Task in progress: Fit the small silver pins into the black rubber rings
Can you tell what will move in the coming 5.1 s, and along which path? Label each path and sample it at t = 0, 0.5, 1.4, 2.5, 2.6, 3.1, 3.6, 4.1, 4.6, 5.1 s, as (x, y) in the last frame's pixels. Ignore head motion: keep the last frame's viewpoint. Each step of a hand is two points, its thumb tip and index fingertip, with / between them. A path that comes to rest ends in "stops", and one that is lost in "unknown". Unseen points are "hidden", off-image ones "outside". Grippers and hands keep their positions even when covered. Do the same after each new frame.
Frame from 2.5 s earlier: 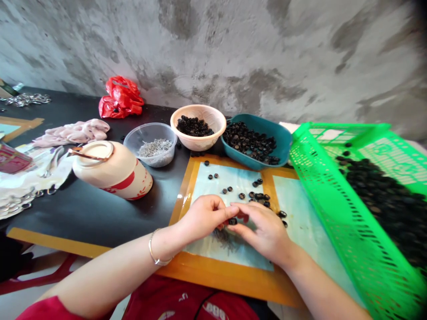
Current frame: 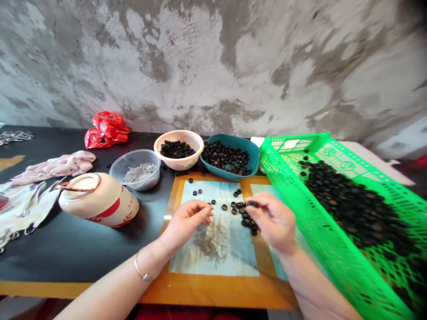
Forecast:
small black round insert: (209, 204) (208, 205) (215, 217) hidden hidden (214, 217) (211, 214) (216, 219) stops
black rubber ring: hidden hidden hidden hidden hidden hidden (224, 207) (220, 220) stops
left hand: (213, 207)/(211, 210) (206, 210)/(210, 199) (217, 221)/(215, 213) (218, 231)/(220, 227) (219, 228)/(220, 225) (216, 219)/(211, 214) (216, 217)/(211, 212) (218, 220)/(213, 215) (217, 220)/(212, 214) (216, 223)/(214, 217)
right hand: (248, 207)/(246, 202) (248, 205)/(245, 203) (221, 218)/(222, 213) (217, 228)/(218, 221) (220, 224)/(219, 214) (246, 204)/(244, 205) (231, 211)/(226, 209) (222, 221)/(221, 217) (219, 222)/(216, 214) (220, 224)/(218, 217)

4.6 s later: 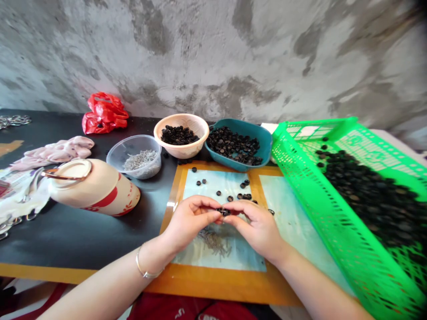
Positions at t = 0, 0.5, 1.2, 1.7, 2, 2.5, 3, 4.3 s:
black rubber ring: (225, 213) (227, 215) (226, 216) (225, 218) (224, 220) (222, 222) (220, 225) (226, 226)
left hand: (223, 214)/(218, 207) (222, 218)/(220, 211) (223, 219)/(222, 213) (224, 217)/(222, 212) (224, 216)/(220, 215) (224, 215)/(221, 219) (224, 215)/(219, 224) (224, 224)/(223, 217)
right hand: (225, 216)/(222, 207) (226, 219)/(224, 211) (225, 222)/(225, 212) (224, 223)/(225, 216) (223, 225)/(221, 217) (223, 226)/(222, 222) (220, 230)/(215, 215) (223, 232)/(219, 222)

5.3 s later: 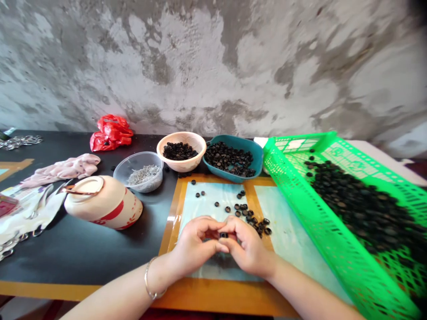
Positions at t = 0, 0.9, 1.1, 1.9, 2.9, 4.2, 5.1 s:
small black round insert: (217, 204) (217, 204) (217, 204) (217, 204) (217, 211) (223, 218) (217, 212)
left hand: (234, 250)/(229, 232) (222, 224)/(222, 228) (222, 221)/(223, 230) (208, 207)/(209, 206) (216, 213)/(220, 208) (221, 221)/(222, 216) (220, 214)/(217, 208)
right hand: (222, 239)/(222, 238) (222, 234)/(219, 222) (225, 234)/(223, 228) (348, 181)/(309, 176) (230, 214)/(229, 218) (227, 221)/(224, 211) (225, 215)/(222, 209)

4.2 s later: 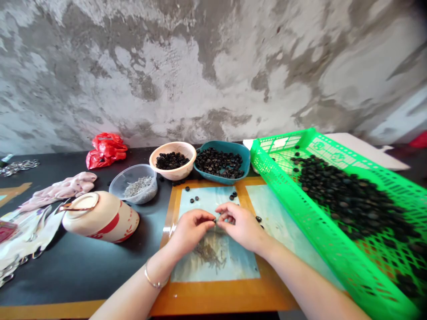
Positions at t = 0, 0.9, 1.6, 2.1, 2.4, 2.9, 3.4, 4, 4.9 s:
small black round insert: (216, 220) (207, 215) (209, 218) (209, 220) (209, 222) hidden hidden hidden hidden
black rubber ring: hidden (218, 213) (216, 219) (215, 223) (215, 224) (214, 225) (213, 225) (212, 231) (213, 236)
left hand: (213, 223)/(214, 219) (211, 217)/(209, 212) (210, 219)/(209, 217) (211, 223)/(210, 220) (212, 226)/(210, 221) (213, 227)/(211, 223) (211, 222)/(210, 224) (211, 226)/(210, 230) (212, 228)/(211, 239)
right hand: (220, 223)/(216, 213) (218, 217)/(215, 212) (216, 222)/(213, 216) (214, 226)/(212, 220) (215, 227)/(213, 222) (215, 229)/(213, 224) (213, 230)/(212, 225) (213, 237)/(205, 222) (212, 241)/(211, 233)

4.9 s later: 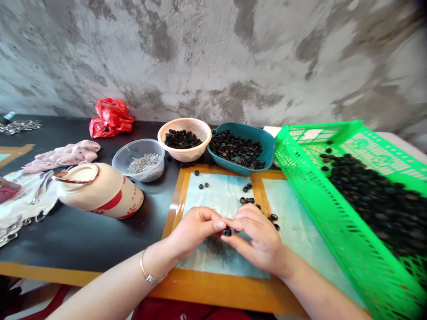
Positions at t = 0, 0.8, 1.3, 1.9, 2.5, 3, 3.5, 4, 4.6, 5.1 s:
black rubber ring: (228, 232) (229, 226) (301, 181) hidden hidden hidden hidden hidden hidden hidden
small black round insert: (201, 187) (201, 187) (201, 187) (201, 187) (203, 192) (210, 194) (213, 200) (217, 207) (222, 212) (221, 212)
left hand: (228, 223)/(223, 233) (239, 243)/(230, 223) (215, 201)/(211, 191) (199, 192)/(202, 184) (205, 194)/(206, 191) (211, 194)/(209, 189) (211, 199)/(213, 196) (216, 206)/(217, 203) (221, 210)/(222, 212) (223, 211)/(218, 211)
right hand: (225, 237)/(226, 228) (228, 230)/(224, 225) (301, 185)/(297, 175) (284, 185)/(271, 183) (214, 212)/(217, 214) (217, 214)/(217, 218) (224, 209)/(222, 215) (228, 205)/(226, 207) (224, 205)/(226, 208) (223, 210)/(226, 215)

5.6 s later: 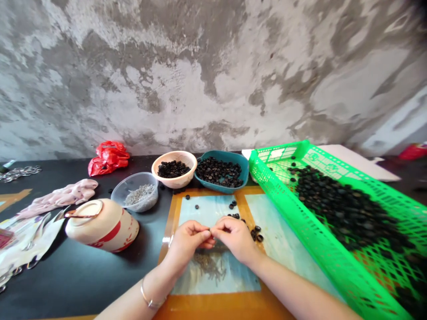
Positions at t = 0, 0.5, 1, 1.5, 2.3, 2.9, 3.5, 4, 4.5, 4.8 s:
black rubber ring: hidden (235, 217) (217, 231) (215, 231) (214, 233) (213, 236) (212, 243) stops
left hand: (213, 230)/(206, 232) (209, 225)/(207, 223) (212, 229)/(209, 228) (213, 231)/(211, 230) (212, 232)/(211, 231) (212, 232)/(209, 236) (212, 233)/(207, 245) (212, 233)/(207, 246) (211, 233)/(209, 246) (211, 234)/(210, 245)
right hand: (212, 229)/(214, 237) (238, 217)/(237, 217) (217, 234)/(216, 229) (215, 235)/(214, 229) (214, 237)/(215, 231) (212, 241)/(212, 234) (213, 245)/(213, 240) (212, 247)/(210, 243) stops

